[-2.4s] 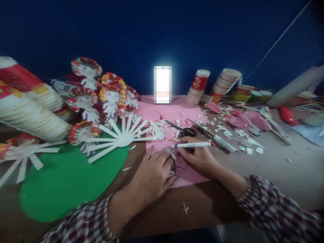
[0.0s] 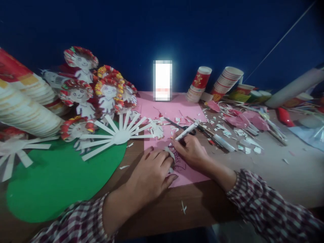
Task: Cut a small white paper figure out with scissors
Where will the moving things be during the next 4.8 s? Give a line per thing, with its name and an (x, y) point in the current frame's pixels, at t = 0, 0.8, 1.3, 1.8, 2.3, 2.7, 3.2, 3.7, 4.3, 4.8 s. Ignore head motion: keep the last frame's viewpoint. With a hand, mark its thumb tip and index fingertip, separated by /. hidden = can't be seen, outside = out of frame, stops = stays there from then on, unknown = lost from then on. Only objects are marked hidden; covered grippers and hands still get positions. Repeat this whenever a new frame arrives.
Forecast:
white marker pen: (184, 133) (184, 133) (184, 133) (184, 134) (184, 133) (183, 134) (183, 134) (183, 134) (183, 134) (202, 139)
right hand: (174, 141)/(176, 144) (174, 142)/(175, 145) (174, 141)/(176, 145) (175, 142)/(177, 146) (175, 143)/(174, 145) (175, 145)/(175, 147) (175, 145)/(176, 147) (175, 145)/(177, 148) (176, 145)/(178, 148) (189, 144)/(189, 145)

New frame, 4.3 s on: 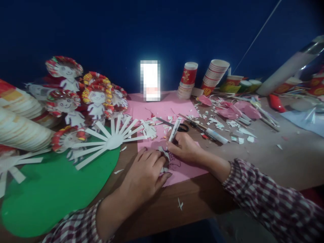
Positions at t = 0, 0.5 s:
white marker pen: (174, 132) (192, 135)
right hand: (168, 143)/(170, 147) (179, 141)/(180, 142)

